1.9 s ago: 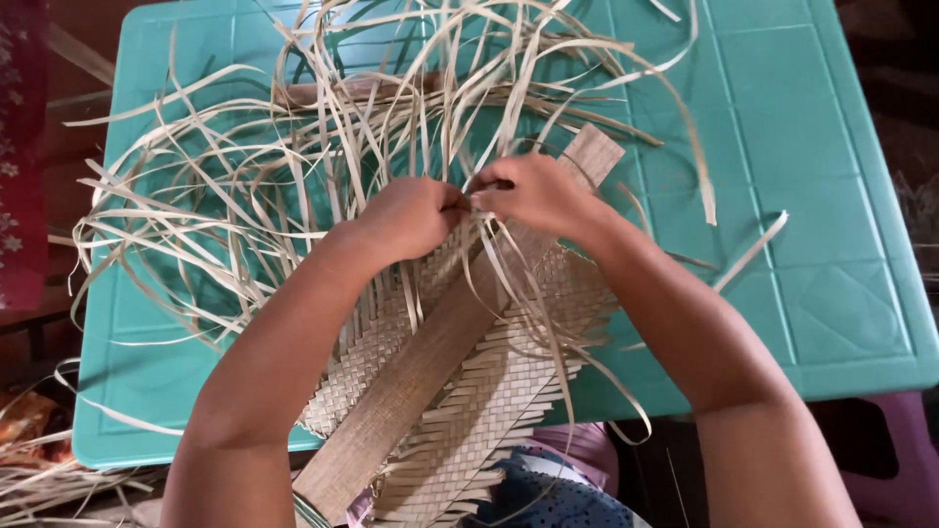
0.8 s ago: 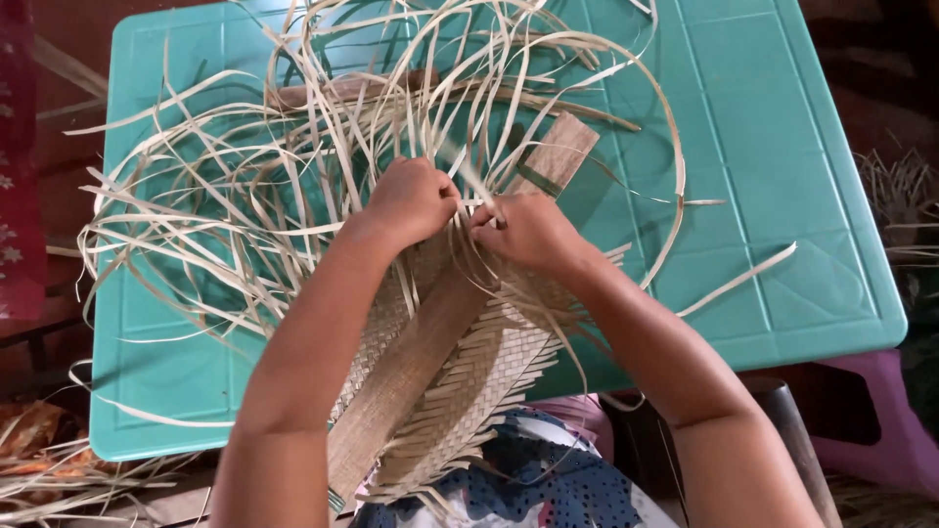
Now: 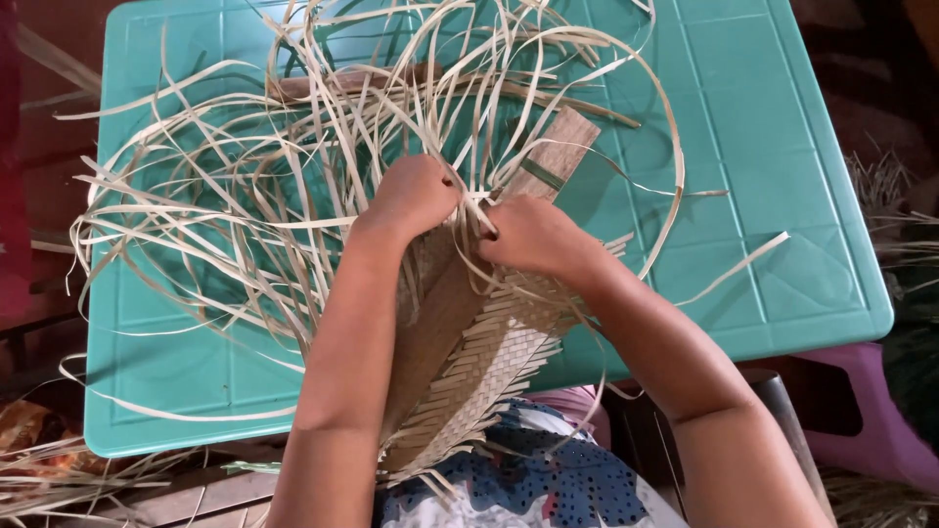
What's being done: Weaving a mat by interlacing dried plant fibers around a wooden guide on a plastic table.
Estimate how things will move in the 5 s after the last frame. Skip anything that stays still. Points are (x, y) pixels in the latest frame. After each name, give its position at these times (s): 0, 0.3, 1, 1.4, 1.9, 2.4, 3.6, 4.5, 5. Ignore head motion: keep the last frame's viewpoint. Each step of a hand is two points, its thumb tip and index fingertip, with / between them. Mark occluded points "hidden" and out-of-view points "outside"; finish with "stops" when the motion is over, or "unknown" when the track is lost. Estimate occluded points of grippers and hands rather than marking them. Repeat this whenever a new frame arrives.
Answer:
left hand: (448, 196)/(444, 212) (457, 197)/(461, 208) (463, 200)/(464, 206) (462, 197)/(454, 215) (465, 197)/(461, 216) (470, 198)/(463, 214) (469, 201)/(460, 216) (484, 195)/(469, 201) (478, 189)/(457, 208)
right hand: (483, 247)/(501, 250) (497, 195)/(494, 217) (473, 182)/(480, 184) (473, 221)/(488, 215) (478, 234)/(496, 225) (492, 188)/(497, 167) (472, 230)/(497, 216) (498, 154)/(494, 157) (508, 182)/(523, 189)

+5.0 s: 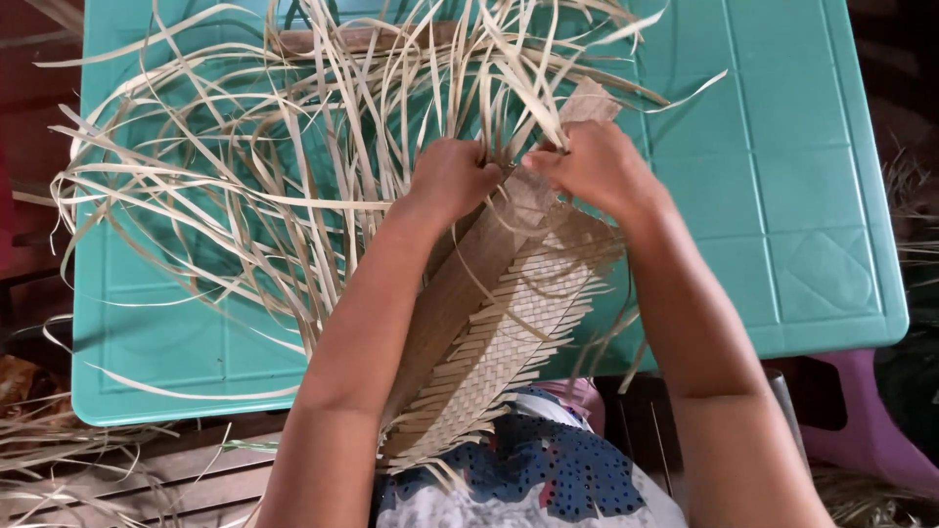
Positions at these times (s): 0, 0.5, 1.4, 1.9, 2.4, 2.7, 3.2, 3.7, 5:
left hand: (493, 168)/(470, 187) (499, 167)/(467, 187) (503, 168)/(477, 191) (502, 168)/(475, 189) (493, 165)/(480, 182) (497, 173)/(484, 176) (497, 172)/(484, 185) stops
right hand: (529, 163)/(543, 171) (508, 203)/(521, 190) (728, 102)/(817, 17) (508, 56)/(535, 31) (706, 134)/(732, 149) (560, 169)/(547, 148) (575, 191)/(533, 149) (579, 188)/(541, 150) (554, 157)/(539, 151)

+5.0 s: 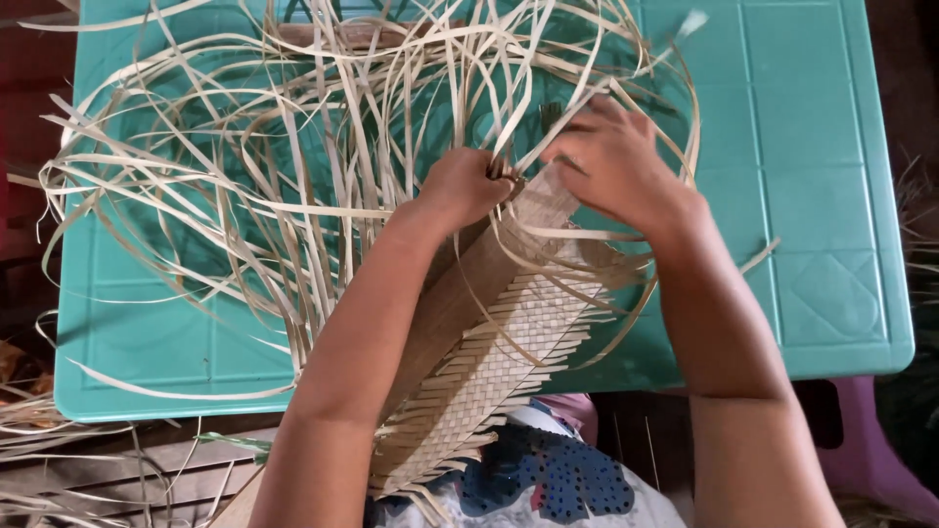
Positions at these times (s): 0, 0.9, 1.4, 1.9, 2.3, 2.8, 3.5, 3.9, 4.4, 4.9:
flat wooden guide slat: (465, 293) (450, 300) (440, 304) stops
left hand: (509, 181)/(490, 197) (504, 174)/(494, 193) (506, 183)/(497, 187) (504, 181)/(495, 193) (508, 179)/(495, 194) (506, 181)/(497, 191) (505, 181)/(495, 190) (500, 182)/(496, 193) (503, 179)/(497, 190) (506, 176)/(503, 183)
right hand: (558, 169)/(542, 161) (526, 174)/(530, 170) (531, 168)/(545, 174) (525, 171)/(546, 173) (530, 170)/(539, 160) (527, 176)/(528, 173) (532, 175)/(543, 164) (533, 147)/(535, 141) (534, 159)/(537, 144) (528, 171)/(533, 156)

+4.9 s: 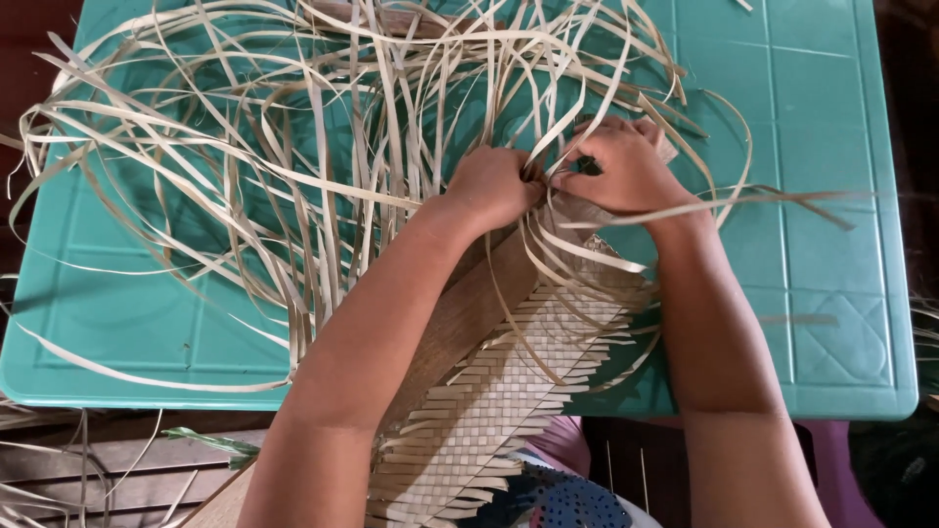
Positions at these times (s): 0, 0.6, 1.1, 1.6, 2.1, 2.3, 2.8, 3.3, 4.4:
woven mat with loose fiber strips: (493, 364) (495, 360) (495, 358) (494, 365) (492, 361) (496, 364) (490, 373) (490, 346) (495, 326)
left hand: (540, 185)/(533, 192) (540, 182)/(527, 196) (540, 181)/(533, 197) (537, 168)/(516, 199) (540, 161)/(521, 187) (550, 155)/(534, 165) (556, 186)/(555, 185) (519, 192)/(494, 197) (555, 174)/(527, 193)
right hand: (561, 182)/(567, 168) (570, 162)/(576, 147) (787, 48)/(856, 6) (567, 170)/(565, 165) (556, 135)/(556, 137) (550, 70)/(549, 92) (337, 85)/(339, 102) (582, 164)/(586, 167) (559, 175)/(568, 175)

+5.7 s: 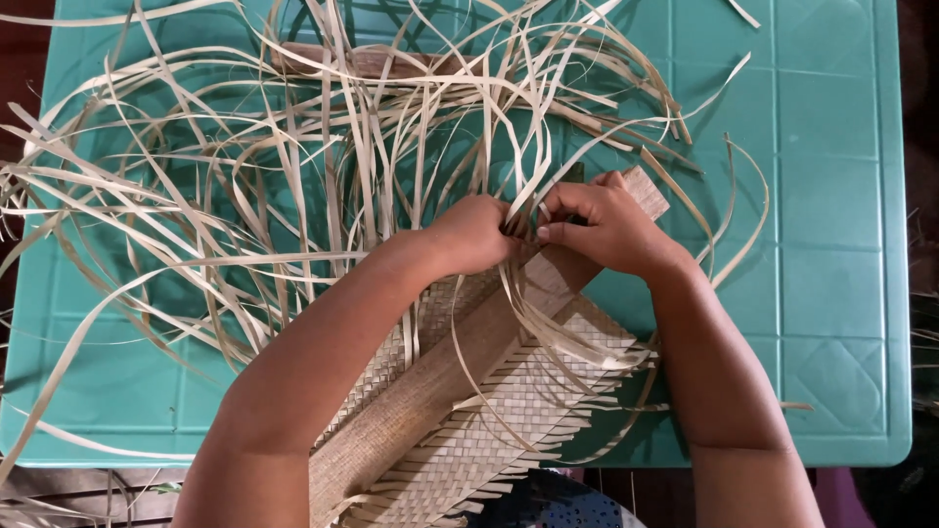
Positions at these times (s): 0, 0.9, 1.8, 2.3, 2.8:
woven mat with loose fiber strips: (469, 395) (468, 398) (458, 404) (461, 414) (462, 414)
left hand: (529, 244)/(516, 256) (528, 239)/(494, 257) (523, 252)/(492, 264) (519, 244)/(481, 261) (527, 242)/(490, 260)
right hand: (535, 233)/(549, 222) (530, 236)/(539, 197) (521, 209)/(534, 205) (526, 300)/(537, 292) (675, 314)/(671, 329)

